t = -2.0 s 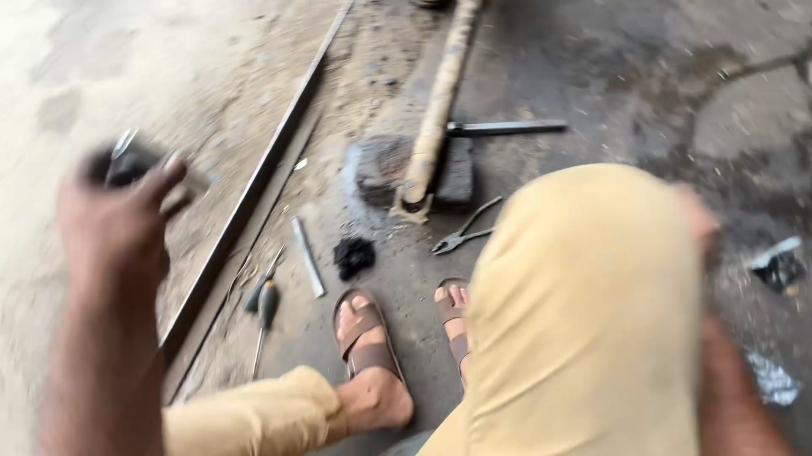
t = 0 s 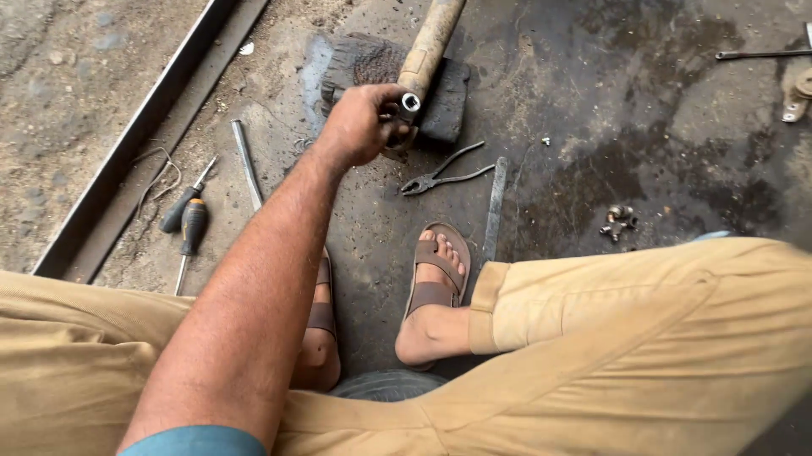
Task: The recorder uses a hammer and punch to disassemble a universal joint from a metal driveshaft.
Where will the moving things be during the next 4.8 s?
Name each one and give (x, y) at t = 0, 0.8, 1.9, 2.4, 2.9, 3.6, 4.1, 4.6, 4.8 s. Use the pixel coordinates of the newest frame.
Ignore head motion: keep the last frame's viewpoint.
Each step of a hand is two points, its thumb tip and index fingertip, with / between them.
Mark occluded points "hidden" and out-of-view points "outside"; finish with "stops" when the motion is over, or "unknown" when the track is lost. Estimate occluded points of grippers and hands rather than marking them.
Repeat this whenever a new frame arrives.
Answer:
steel ball-peen hammer: hidden (478, 160) (460, 156) (457, 163) (460, 168) (491, 177) (485, 176) (483, 172) (483, 167)
chrome deep socket: (409, 106) (418, 105) (410, 112) (412, 108) (413, 112) (359, 162) (361, 153) (322, 122) (384, 95)
rusty driveshaft with universal joint: (435, 32) (412, 47) (417, 40) (412, 32) (420, 25) (427, 12) (421, 2) (427, 28) (427, 28)
left hand: (405, 128)/(413, 100) (409, 128)/(417, 98) (402, 132)/(410, 107) (401, 131)/(407, 107) (403, 137)/(405, 105) (382, 140)/(372, 139) (384, 135)/(383, 149) (317, 133)/(316, 129) (387, 115)/(375, 90)
right hand: outside/(777, 97) (472, 154)/(497, 116) (448, 164)/(482, 110) (452, 161)/(475, 108) (445, 151)/(451, 106) (481, 147)/(491, 127) (466, 150)/(481, 134) (462, 148)/(479, 130) (461, 146)/(479, 126)

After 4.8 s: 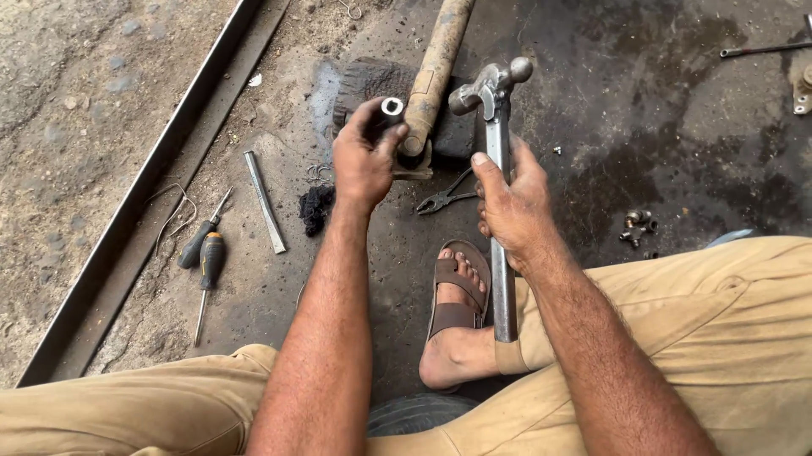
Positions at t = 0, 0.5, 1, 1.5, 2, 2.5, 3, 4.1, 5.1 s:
steel ball-peen hammer: (499, 180) (502, 180) (488, 160) (462, 174) (459, 190) (470, 166) (455, 161) (561, 143) (517, 133)
chrome deep socket: (391, 110) (415, 122) (416, 121) (411, 117) (404, 126) (405, 125) (403, 120) (414, 131) (372, 91)
left hand: (395, 130)/(381, 106) (415, 141)/(414, 111) (412, 140)/(411, 116) (412, 141)/(405, 118) (407, 140)/(402, 114) (405, 140)/(397, 114) (405, 144)/(399, 115) (411, 148)/(403, 108) (389, 99)/(372, 79)
right hand: (477, 162)/(492, 139) (482, 161)/(499, 144) (477, 156)/(501, 104) (456, 172)/(469, 120) (451, 184)/(453, 130) (474, 169)/(495, 116) (452, 166)/(465, 101) (443, 184)/(459, 125) (509, 143)/(541, 87)

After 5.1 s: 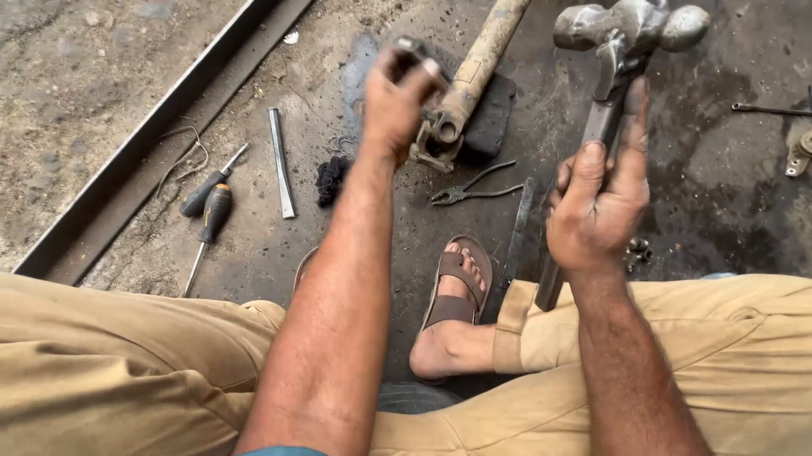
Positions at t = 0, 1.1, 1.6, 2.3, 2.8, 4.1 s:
steel ball-peen hammer: (596, 137) (501, 177) (510, 188) (502, 189) (501, 194) (564, 196)
chrome deep socket: (429, 70) (407, 190) (405, 190) (410, 188) (415, 195) (436, 202)
rusty driveshaft with universal joint: (496, 33) (456, 6) (473, 7) (479, 10) (481, 19) (543, 8)
left hand: (445, 81)/(431, 57) (391, 136)/(406, 148) (400, 132)/(412, 149) (416, 159)/(412, 130) (437, 159)/(421, 130) (459, 151)/(443, 142)
right hand: (586, 145)/(633, 97) (489, 151)/(531, 117) (496, 160)/(539, 130) (487, 158)/(529, 131) (487, 164)/(526, 139) (487, 143)/(444, 156)

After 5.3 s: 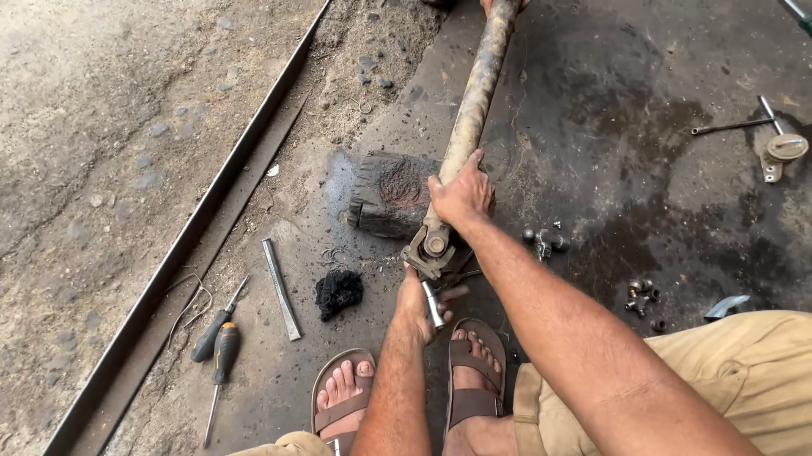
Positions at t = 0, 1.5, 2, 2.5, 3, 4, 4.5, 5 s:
chrome deep socket: (433, 305) (410, 283) (414, 279) hidden hidden (399, 291) (398, 298) (392, 276)
rusty driveshaft with universal joint: (472, 114) (463, 130) (471, 129) (463, 120) (472, 128) (459, 131) stops
left hand: (404, 260)/(447, 267) (418, 227)/(426, 234) (422, 229)/(423, 243) (432, 226)/(429, 239) (429, 226)/(430, 244) (422, 231)/(422, 245) (401, 237)/(401, 249) (405, 254)/(387, 234)
right hand: (432, 185)/(486, 154) (456, 239)/(446, 238) (458, 242)/(451, 244) (466, 238)/(446, 244) (459, 239)/(444, 242) (455, 240)/(443, 242) (518, 171)/(509, 182) (563, 186)/(583, 189)

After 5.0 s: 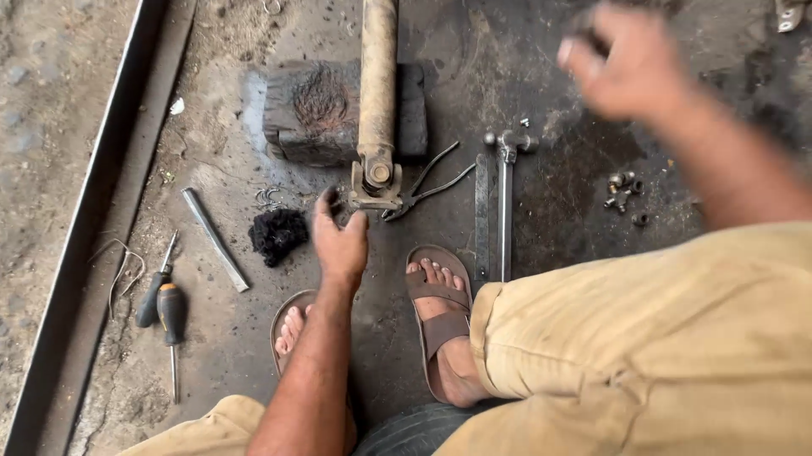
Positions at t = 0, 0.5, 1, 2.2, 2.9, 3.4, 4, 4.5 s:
steel ball-peen hammer: (506, 209) (512, 192) (444, 195) (348, 178) (453, 167) (458, 151) (426, 157) (343, 166)
chrome deep socket: (347, 245) (338, 228) stops
rusty driveshaft with universal joint: (379, 44) (381, 65) (373, 75) (365, 39) (376, 43) (385, 41) (367, 39) (360, 54)
left hand: (356, 214)/(333, 191) (373, 200)/(365, 188) (373, 201)/(365, 195) (375, 198)/(368, 189) (378, 194)/(368, 178) (382, 197)/(367, 175) (377, 197)/(367, 171) (376, 202)/(368, 176)
right hand: (545, 94)/(572, 93) (513, 198)/(528, 191) (478, 218)/(475, 174) (403, 190)/(384, 139) (480, 200)/(475, 155) (480, 190)/(474, 142) (474, 188)/(469, 139) (410, 185)/(388, 132)

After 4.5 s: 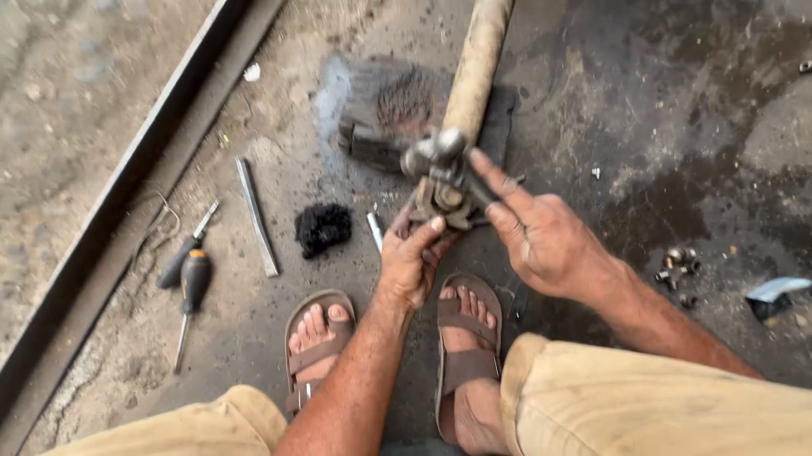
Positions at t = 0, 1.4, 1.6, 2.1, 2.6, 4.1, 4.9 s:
steel ball-peen hammer: (492, 205) (482, 220) (471, 239) (712, 217) (699, 238) (570, 280) (567, 269)
rusty driveshaft with universal joint: (478, 63) (483, 46) (481, 40) (433, 7) hidden (514, 73) (504, 72)
left hand: (437, 216)/(429, 184) (442, 234)/(436, 201) (442, 238)/(433, 205) (459, 234)/(416, 200) unknown
right hand: (490, 213)/(481, 151) (479, 231)/(461, 170) (472, 249)/(455, 192) (692, 235)/(705, 238) (677, 251)/(688, 257) (563, 287)/(578, 275) (549, 265)/(567, 245)

